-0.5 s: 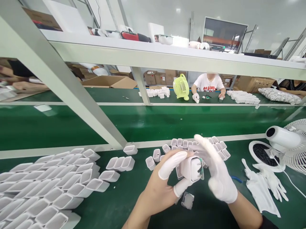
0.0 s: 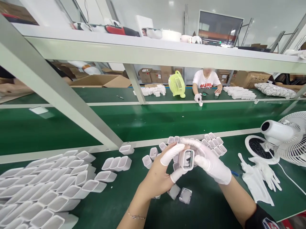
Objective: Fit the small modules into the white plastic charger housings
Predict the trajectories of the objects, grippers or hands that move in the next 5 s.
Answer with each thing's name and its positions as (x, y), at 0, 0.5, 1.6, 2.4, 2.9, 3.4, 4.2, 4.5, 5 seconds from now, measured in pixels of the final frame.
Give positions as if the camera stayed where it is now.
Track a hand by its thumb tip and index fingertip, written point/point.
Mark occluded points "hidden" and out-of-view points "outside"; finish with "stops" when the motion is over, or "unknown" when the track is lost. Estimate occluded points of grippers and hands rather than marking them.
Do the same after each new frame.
white plastic charger housing: (186, 160) (197, 159) (178, 167) (189, 138) (173, 124) (184, 131) stops
small white-padded circuit module: (188, 159) (194, 157) (183, 163) hidden hidden hidden hidden hidden hidden
white plastic charger housing: (163, 147) (163, 147) (163, 147) (163, 147) (163, 147) (173, 138) (179, 179) (136, 210) hidden
small white-padded circuit module: (185, 195) (185, 195) (185, 195) (185, 195) (185, 195) (185, 195) (185, 195) (185, 195) (198, 165)
left hand: (186, 164)/(186, 144) (188, 166)/(193, 148) (180, 170)/(183, 143) (169, 133)/(178, 130) (173, 122)/(172, 120) (169, 140)/(167, 141) (187, 164)/(181, 140) (166, 182)/(167, 155) (168, 180)/(170, 147)
right hand: (191, 162)/(181, 142) (187, 160)/(184, 145) (184, 166)/(181, 167) (268, 159)/(272, 143) (283, 157)/(286, 142) (260, 153)/(260, 137) (191, 168)/(186, 152) (189, 207)/(188, 183) (196, 173)/(195, 157)

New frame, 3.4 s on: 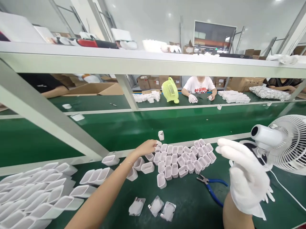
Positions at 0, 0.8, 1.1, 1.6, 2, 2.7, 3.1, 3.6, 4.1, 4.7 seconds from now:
white plastic charger housing: (157, 148) hidden hidden hidden hidden (123, 134) (106, 139) (90, 146) (70, 152) (77, 151)
small white-padded circuit module: (168, 211) (168, 211) (168, 211) (163, 183) (155, 165) (151, 151) (160, 148) (152, 153) (149, 155) (150, 157)
left hand: (156, 148)/(154, 149) (158, 180)/(157, 152) (129, 203)/(136, 170) (128, 201)/(137, 162) (145, 182)/(145, 154) (151, 160)/(152, 141) (153, 159)/(154, 141) (152, 159)/(154, 143) (149, 159)/(152, 144) (150, 162)/(151, 146)
right hand: (231, 168)/(226, 151) (162, 184)/(156, 166) (171, 226)/(172, 198) (161, 192)/(158, 174) (156, 178)/(155, 153) (150, 161)/(145, 142) (159, 158)/(160, 137) (155, 162)/(148, 142) (153, 161)/(142, 148) (149, 168)/(142, 159)

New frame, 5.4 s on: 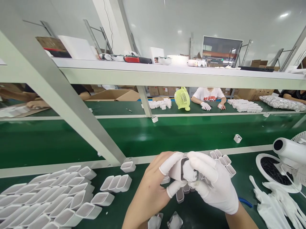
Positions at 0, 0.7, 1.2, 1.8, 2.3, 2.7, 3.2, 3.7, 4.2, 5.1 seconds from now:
white plastic charger housing: (178, 169) (190, 176) (189, 168) (196, 173) (185, 166) (190, 162) (200, 154) (207, 147) stops
small white-padded circuit module: (189, 171) (194, 174) (191, 168) (188, 167) (186, 166) (186, 162) hidden hidden hidden hidden
small white-padded circuit module: (99, 154) (99, 154) (99, 154) (99, 154) (99, 154) (99, 154) (99, 154) (168, 148) (200, 168) (229, 152)
left hand: (187, 176)/(187, 156) (192, 178)/(196, 163) (192, 174)/(194, 156) (192, 174)/(200, 163) (192, 176)/(191, 154) (189, 168)/(189, 151) unknown
right hand: (189, 181)/(179, 174) (187, 176)/(182, 153) (189, 165)/(183, 148) (189, 175)/(184, 150) (195, 162)/(191, 143) (197, 159)/(194, 142) (234, 151)/(224, 146) (232, 154)/(219, 145) (192, 166)/(178, 154) (227, 161)/(233, 142)

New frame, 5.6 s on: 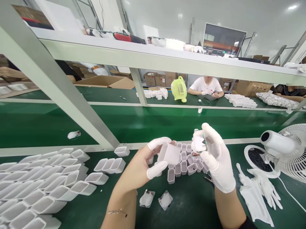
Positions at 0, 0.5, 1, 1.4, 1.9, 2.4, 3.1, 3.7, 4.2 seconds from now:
white plastic charger housing: (170, 154) (169, 157) (166, 166) (164, 163) (168, 155) (169, 154) (172, 152) (166, 155) (164, 156)
small white-padded circuit module: (198, 144) (189, 151) (183, 167) (178, 165) (176, 170) (176, 168) (191, 154) (180, 155) (174, 157)
left hand: (169, 158)/(171, 142) (177, 167)/(172, 144) (179, 173)/(175, 150) (174, 164)/(174, 149) (172, 158)/(175, 144) (178, 161)/(177, 143) (179, 158)/(177, 142) (176, 159)/(172, 143) (171, 158)/(172, 143)
right hand: (202, 151)/(205, 127) (191, 159)/(190, 140) (182, 179)/(182, 158) (176, 176)/(170, 160) (175, 163)/(178, 166) (175, 162)/(174, 168) (188, 159)/(191, 136) (182, 163)/(180, 143) (180, 166)/(177, 149)

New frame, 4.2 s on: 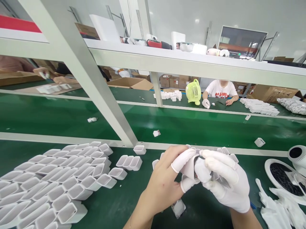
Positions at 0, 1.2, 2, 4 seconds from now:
white plastic charger housing: (190, 167) (199, 171) (198, 172) (163, 147)
small white-padded circuit module: (156, 133) (156, 133) (156, 133) (215, 128)
left hand: (195, 168)/(198, 153) (204, 173)/(208, 159) (199, 172)/(207, 162) (151, 146)/(162, 134)
right hand: (206, 179)/(207, 162) (195, 175)/(190, 144) (192, 173)/(186, 145) (211, 132)/(214, 121)

